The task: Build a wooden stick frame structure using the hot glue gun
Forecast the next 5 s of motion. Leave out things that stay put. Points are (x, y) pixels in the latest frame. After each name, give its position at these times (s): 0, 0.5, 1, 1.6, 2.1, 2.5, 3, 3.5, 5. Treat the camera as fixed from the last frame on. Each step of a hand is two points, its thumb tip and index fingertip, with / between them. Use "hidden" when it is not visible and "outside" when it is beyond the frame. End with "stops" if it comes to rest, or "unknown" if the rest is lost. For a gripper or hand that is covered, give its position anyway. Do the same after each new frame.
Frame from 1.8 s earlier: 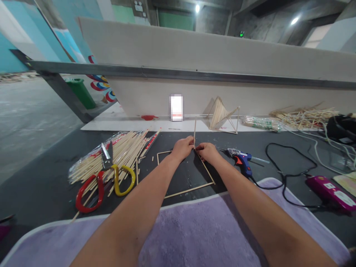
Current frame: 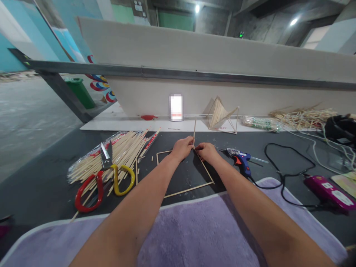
left hand: (193, 147)/(194, 145) (193, 147)/(194, 145) (193, 148)/(194, 145) (192, 148)/(194, 145) (191, 161)/(194, 158) (208, 194)/(206, 187) (191, 148)/(192, 143) (194, 147)/(195, 145) (206, 190)/(205, 188)
right hand: (196, 152)/(194, 151) (195, 151)/(194, 151) (196, 152)/(194, 151) (196, 152)/(194, 151) (201, 148)/(198, 145) (221, 155)/(217, 151) (205, 156)/(202, 154) (203, 155)/(200, 156) (213, 162)/(208, 162)

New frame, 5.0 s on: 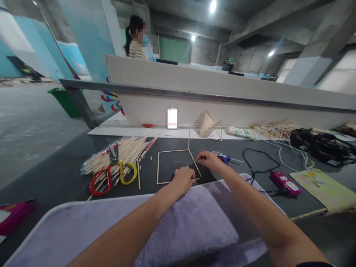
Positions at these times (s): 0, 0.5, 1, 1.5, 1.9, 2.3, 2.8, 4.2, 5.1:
blue hot glue gun: (223, 157) (223, 157) (223, 157) (223, 157) (223, 158) (231, 153) (222, 172) stops
right hand: (200, 162)/(197, 161) (202, 179)/(198, 181) (201, 183)/(202, 186) (239, 214)/(232, 212) (224, 164)/(227, 165) (224, 162)/(224, 157) (221, 183)/(219, 181) (217, 183)/(222, 186) (218, 182)/(221, 184)

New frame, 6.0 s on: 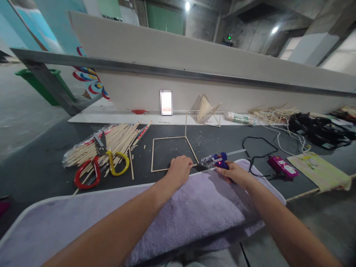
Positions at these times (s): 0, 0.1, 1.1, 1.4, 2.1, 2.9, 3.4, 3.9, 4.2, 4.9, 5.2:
blue hot glue gun: (218, 160) (218, 160) (227, 150) (229, 148) (227, 152) stops
right hand: (216, 169)/(217, 171) (216, 169)/(218, 171) (224, 156)/(224, 162) (226, 151)/(229, 159) (223, 159)/(225, 163) (199, 160)/(197, 161) stops

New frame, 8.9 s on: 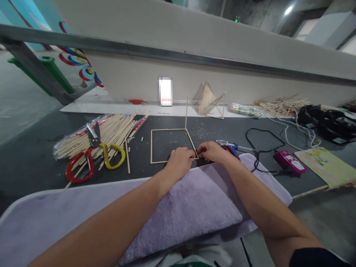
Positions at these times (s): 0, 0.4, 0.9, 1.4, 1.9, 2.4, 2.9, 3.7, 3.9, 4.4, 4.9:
left hand: (193, 158)/(194, 160) (193, 158)/(194, 160) (193, 158)/(194, 160) (193, 158)/(194, 160) (192, 158)/(194, 160) (192, 158)/(194, 159) (192, 158)/(194, 160) (160, 128)/(161, 129) (150, 126)/(150, 127) (150, 129)/(151, 131) (150, 131)/(151, 132)

